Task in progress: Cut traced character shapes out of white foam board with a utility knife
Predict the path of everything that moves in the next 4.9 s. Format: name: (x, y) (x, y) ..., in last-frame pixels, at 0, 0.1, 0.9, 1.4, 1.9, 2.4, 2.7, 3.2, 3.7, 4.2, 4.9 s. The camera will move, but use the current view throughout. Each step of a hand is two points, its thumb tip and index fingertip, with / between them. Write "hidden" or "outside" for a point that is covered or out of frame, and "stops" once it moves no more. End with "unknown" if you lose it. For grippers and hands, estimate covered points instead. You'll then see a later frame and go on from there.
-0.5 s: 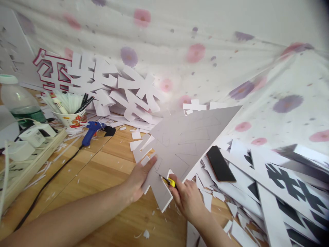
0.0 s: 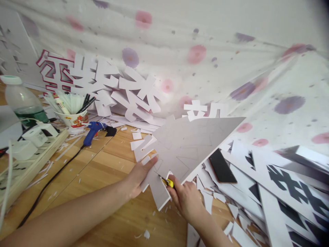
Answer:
white foam board with traced character: (182, 148) (181, 146) (183, 139) (188, 141) (179, 143) (179, 141) (181, 143) (179, 142) (171, 137) (173, 132) (191, 137)
yellow and black utility knife: (171, 184) (171, 184) (175, 192) (168, 190) (170, 185) (174, 187) (171, 183) (185, 180) (191, 171) (187, 191) (166, 189)
left hand: (159, 156)/(161, 154) (159, 156)/(162, 156) (155, 152)/(160, 153) (157, 155)/(164, 156) (157, 156)/(160, 155) (154, 152)/(156, 150) (156, 154)/(158, 151) (154, 153)/(157, 152) (149, 147)/(147, 143) (146, 143)/(149, 143) (154, 149)/(161, 150)
right hand: (169, 186)/(169, 186) (169, 187)/(168, 189) (175, 201)/(168, 182) (167, 194)/(163, 188) (168, 187)/(163, 177) (174, 193)/(169, 181) (170, 186)/(168, 181) (183, 182)/(178, 171) (188, 170)/(187, 170) (189, 201)/(179, 184) (167, 200)/(161, 188)

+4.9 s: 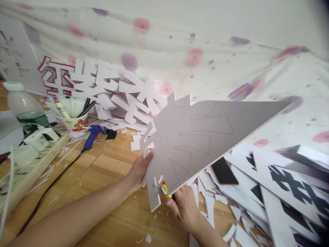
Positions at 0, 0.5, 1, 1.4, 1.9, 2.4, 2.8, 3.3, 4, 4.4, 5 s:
white foam board with traced character: (190, 139) (200, 144) (182, 139) (153, 130) (165, 140) (177, 146) (164, 163) (127, 177) (116, 164) stops
yellow and black utility knife: (167, 191) (168, 201) (174, 191) (191, 174) (198, 179) (210, 176) (201, 179) (174, 174) (179, 183) (167, 182) (163, 181)
left hand: (154, 152)/(161, 153) (156, 154)/(163, 157) (152, 151)/(155, 150) (139, 142)/(138, 138) (146, 151)/(145, 149) (159, 165)/(155, 166) (155, 194)/(150, 199) (164, 230)/(165, 203) (156, 184)/(155, 177) unknown
right hand: (168, 203)/(162, 190) (172, 214)/(163, 200) (175, 200)/(169, 191) (187, 173)/(190, 178) (184, 176)/(186, 171) (199, 167)/(206, 168) (190, 170)/(196, 169) (165, 171)/(167, 168) (171, 172)/(173, 173) (169, 185)/(165, 175) (169, 190)/(160, 171)

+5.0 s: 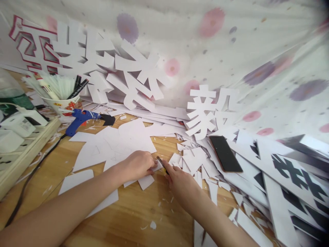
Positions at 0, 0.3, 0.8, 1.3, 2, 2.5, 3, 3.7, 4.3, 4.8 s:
yellow and black utility knife: (166, 169) (166, 170) (165, 170) (164, 169) (165, 172) (166, 174) (167, 177) (168, 174) (164, 171) (166, 174)
right hand: (172, 177)/(163, 159) (173, 177)/(163, 160) (172, 176)/(162, 160) (179, 183)/(163, 164) (176, 185)/(163, 166) (180, 191)/(165, 170) (180, 195)/(165, 171) (175, 185)/(167, 164) (173, 183)/(163, 163) (179, 191)/(165, 166)

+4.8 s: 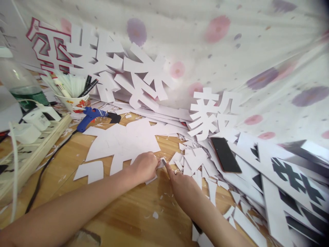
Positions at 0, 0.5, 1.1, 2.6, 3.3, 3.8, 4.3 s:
white foam board with traced character: (121, 147) (121, 147) (128, 144) (162, 136) (167, 136) stops
yellow and black utility knife: (168, 170) (179, 188) (191, 165) (202, 170) (184, 187) stops
left hand: (154, 168)/(154, 172) (157, 168)/(156, 169) (163, 164)/(163, 156) (170, 169)/(171, 160) (173, 181)/(173, 167) stops
right hand: (180, 187)/(167, 163) (181, 186)/(174, 167) (184, 160)/(182, 161) (197, 175)/(197, 167) (182, 186)/(178, 182) stops

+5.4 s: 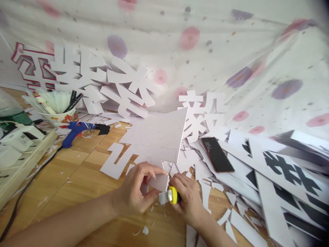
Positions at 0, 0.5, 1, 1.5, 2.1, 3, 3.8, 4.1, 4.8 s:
yellow and black utility knife: (173, 195) (175, 187) (177, 186) (177, 185) (175, 191) (187, 179) (181, 183) (177, 185) (177, 183)
left hand: (156, 191)/(154, 180) (156, 190)/(154, 179) (159, 194)/(156, 185) (159, 193)/(156, 184) (160, 195)/(157, 185) (161, 188)/(160, 178) (161, 189)/(159, 181) (162, 193)/(158, 187) (160, 192)/(157, 186)
right hand: (172, 192)/(170, 192) (172, 186)/(171, 187) (174, 185)/(173, 186) (174, 186)/(173, 186) (173, 189)/(173, 189) (175, 177)/(171, 173) (176, 184)/(177, 185) (175, 189)/(174, 190) (176, 183)/(175, 184)

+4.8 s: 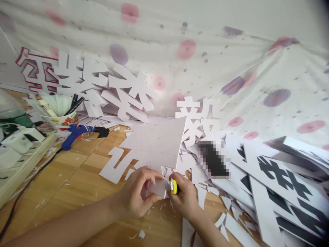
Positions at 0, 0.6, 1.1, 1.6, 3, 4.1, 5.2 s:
white foam board with traced character: (151, 148) (138, 149) (127, 158) (129, 169) (137, 181) (149, 173) (150, 172)
yellow and black utility knife: (174, 186) (180, 180) (182, 176) (186, 171) (187, 173) (181, 186) (178, 189)
left hand: (157, 194)/(154, 189) (157, 184)/(163, 175) (156, 187)/(164, 184) (155, 170)/(159, 156) (156, 142)/(149, 147) (165, 123)/(160, 135) (163, 120)/(160, 132)
right hand: (173, 187)/(171, 187) (173, 178)/(177, 182) (174, 175)/(178, 174) (179, 172)/(184, 170) (182, 173)/(181, 170) (175, 188)/(172, 187) (172, 195)/(169, 190)

